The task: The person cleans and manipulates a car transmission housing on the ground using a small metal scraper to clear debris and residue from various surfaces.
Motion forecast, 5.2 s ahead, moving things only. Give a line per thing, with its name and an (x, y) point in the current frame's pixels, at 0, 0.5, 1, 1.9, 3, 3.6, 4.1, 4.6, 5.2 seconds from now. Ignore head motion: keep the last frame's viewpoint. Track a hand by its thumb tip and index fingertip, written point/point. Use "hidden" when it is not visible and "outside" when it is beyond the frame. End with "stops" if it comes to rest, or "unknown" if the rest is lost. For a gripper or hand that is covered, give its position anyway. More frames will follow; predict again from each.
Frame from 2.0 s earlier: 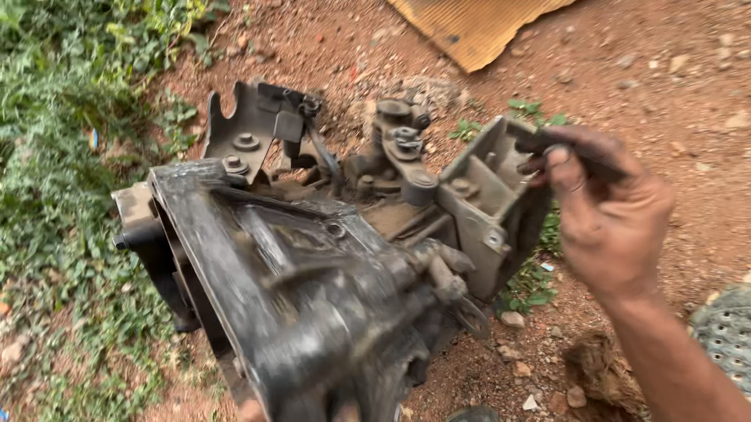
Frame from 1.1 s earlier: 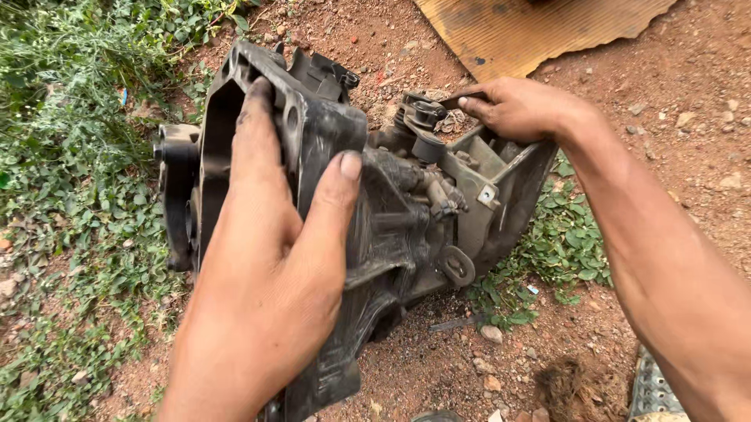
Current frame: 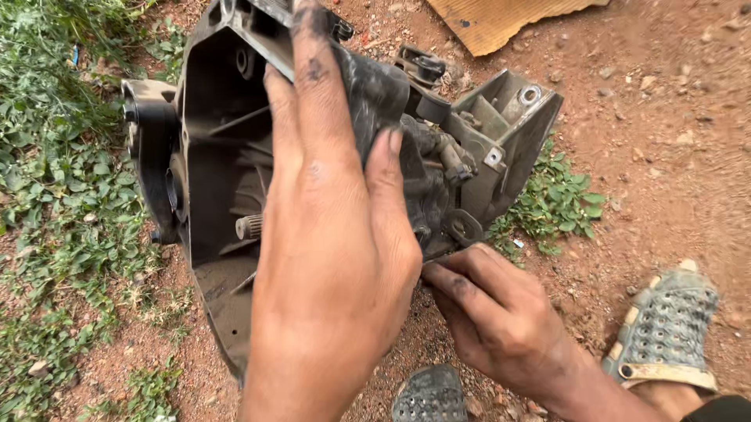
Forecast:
car transmission housing: (334, 164) (306, 203) (300, 227) (285, 220) (324, 208) (317, 214) (325, 217) (317, 214) (325, 208)
flat metal scraper blade: (480, 146) (458, 291) (450, 315) (430, 314) (444, 272) (426, 283) (431, 291) (429, 281) (432, 279)
left hand: (378, 141)/(295, 14) (366, 156)/(286, 53) (380, 150)/(296, 47) (368, 152)/(304, 43) (374, 145)/(345, 71) (369, 143)/(348, 99) (371, 145)/(334, 76) (367, 131)/(339, 69) (363, 142)/(335, 80)
right hand: (442, 277)/(431, 254) (429, 285)/(420, 269) (441, 308)/(429, 300) (405, 336)/(408, 320) (414, 312)/(405, 296) (409, 316)/(409, 302) (400, 312)/(400, 292) (402, 319)/(402, 301) (403, 308)/(403, 291)

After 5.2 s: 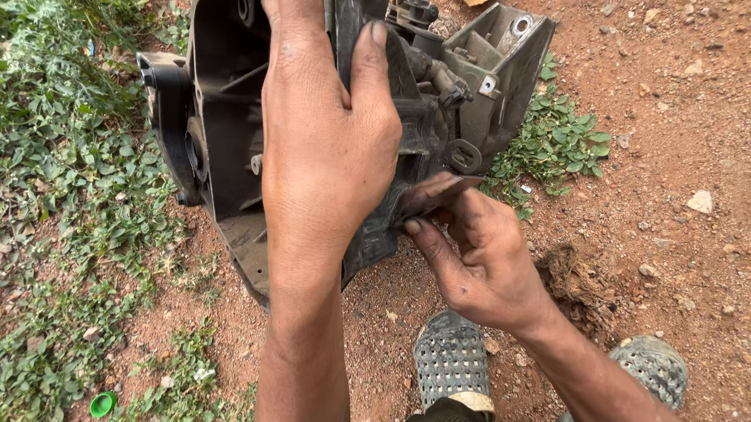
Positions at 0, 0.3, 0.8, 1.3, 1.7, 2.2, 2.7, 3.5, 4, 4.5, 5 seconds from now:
car transmission housing: (329, 117) (329, 114) (323, 120) (324, 119) (311, 123) (331, 102) (348, 70) (343, 46) (341, 26) (343, 32) (337, 29)
flat metal scraper blade: (439, 199) (432, 196) (434, 190) (433, 203) (401, 165) (437, 156) (420, 123) (415, 137) (408, 124) (407, 129) (441, 138)
left hand: (361, 45)/outside (365, 40)/outside (355, 27)/outside (352, 49)/outside (344, 26)/outside (318, 19)/outside (319, 4)/outside (324, 36)/outside (322, 34)/outside (330, 42)/outside (325, 43)/outside
right hand: (412, 230)/(411, 213) (408, 225)/(403, 201) (413, 218)/(409, 206) (407, 214)/(405, 205) (390, 206)/(371, 186) (428, 167)/(430, 160) (408, 158)/(401, 136) (406, 175)/(391, 155) (402, 160)/(385, 137) (399, 162)/(379, 128) (420, 184)/(417, 173)

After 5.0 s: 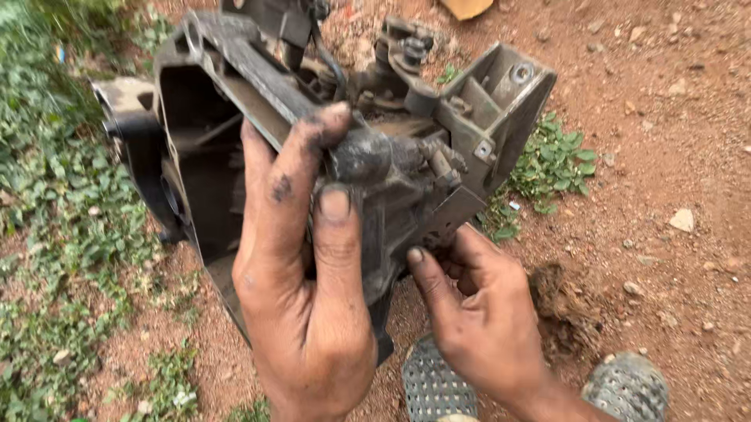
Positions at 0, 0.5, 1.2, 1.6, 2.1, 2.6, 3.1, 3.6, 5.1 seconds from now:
car transmission housing: (346, 176) (347, 181) (337, 182) (324, 182) (319, 179) (331, 187) (325, 185) (326, 175) (338, 181)
flat metal scraper blade: (446, 220) (446, 238) (422, 217) (404, 228) (401, 238) (405, 255) (428, 266) (426, 218) (445, 300)
left hand: (335, 195)/(331, 130) (336, 189)/(334, 125) (332, 192)/(331, 129) (329, 192)/(329, 135) (331, 202)/(334, 141) (336, 202)/(343, 131) (332, 194)/(344, 141) (336, 195)/(339, 141) (327, 211)/(335, 146)
right hand: (425, 269)/(421, 254) (427, 278)/(423, 264) (408, 246)/(388, 226) (413, 263)/(390, 251) (405, 274)/(379, 245) (408, 278)/(389, 260) (394, 293)/(384, 280) (409, 273)/(404, 256) (421, 309)/(412, 286)

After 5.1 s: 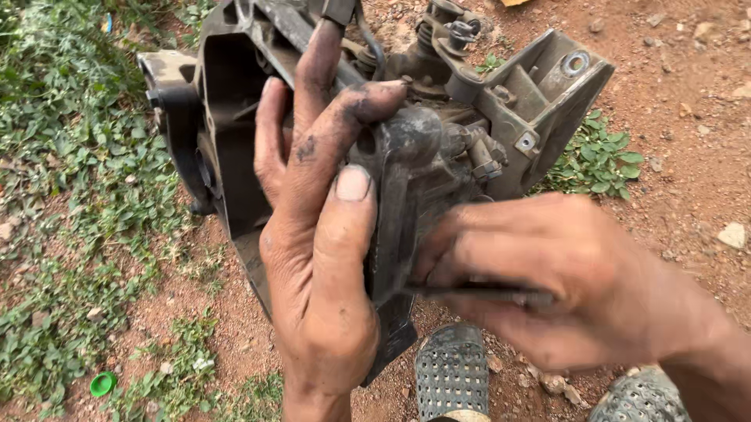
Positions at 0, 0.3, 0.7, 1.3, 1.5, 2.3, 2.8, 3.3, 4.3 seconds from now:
car transmission housing: (381, 158) (396, 154) (406, 152) (403, 161) (404, 166) (281, 227) (277, 233) (278, 235) (338, 179)
flat metal scraper blade: (475, 293) (502, 226) (498, 217) (490, 237) (495, 239) (442, 240) (441, 243) (440, 247) (487, 205)
left hand: (367, 188)/(382, 121) (397, 176)/(371, 112) (392, 171)/(372, 109) (385, 157)/(365, 84) (384, 152)/(363, 77) (365, 133)/(354, 82) (362, 129)/(351, 87) (356, 133)/(347, 83) (354, 144)/(311, 45)
right hand: (449, 300)/(442, 276) (473, 226)/(473, 217) (454, 224)/(447, 219) (462, 230)/(460, 229) (465, 229)/(462, 228) (450, 253)/(446, 240) (441, 248)/(437, 236) (452, 267)/(440, 255) (476, 213)/(468, 214)

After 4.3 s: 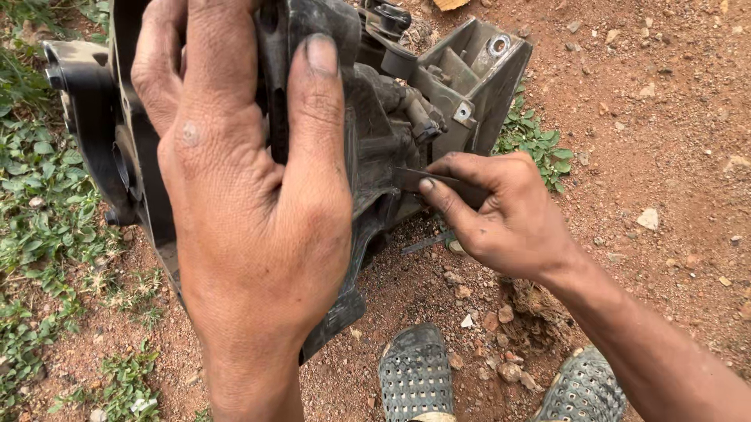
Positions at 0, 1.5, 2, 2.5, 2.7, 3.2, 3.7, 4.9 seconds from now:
car transmission housing: (293, 141) (243, 181) (249, 184) (246, 193) (248, 188) (250, 179) (233, 184) (252, 227)
flat metal scraper blade: (441, 186) (429, 176) (432, 175) (421, 200) (418, 200) (413, 197) (410, 175) (385, 162)
left hand: (308, 103)/outside (295, 93)/outside (298, 92)/outside (294, 91)/outside (300, 94)/outside (300, 94)/outside (280, 104)/outside (251, 118)/(254, 16)
right hand: (431, 195)/(424, 197) (420, 180)/(415, 186) (403, 182)/(392, 184) (394, 187)/(388, 190) (388, 190)/(386, 191) (381, 185)/(375, 190) (384, 164)/(373, 169) (350, 153)/(342, 158)

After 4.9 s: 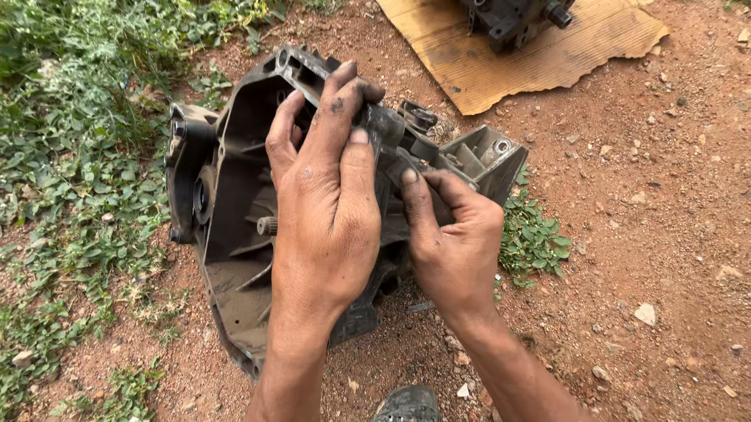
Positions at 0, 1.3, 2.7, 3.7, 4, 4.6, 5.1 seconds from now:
car transmission housing: (334, 205) (312, 202) (296, 166) (302, 172) (303, 181) stops
flat metal scraper blade: (422, 185) (444, 151) (445, 94) (458, 118) (466, 117) (453, 138) (451, 141)
left hand: (357, 134)/(368, 82) (360, 125)/(369, 71) (363, 109)/(371, 59) (360, 117)/(366, 65) stops
right hand: (401, 174)/(392, 180) (425, 148)/(422, 128) (428, 111)/(448, 51) (436, 113)/(474, 63) (440, 105)/(487, 79) (423, 127)/(476, 103) (422, 129)/(476, 107)

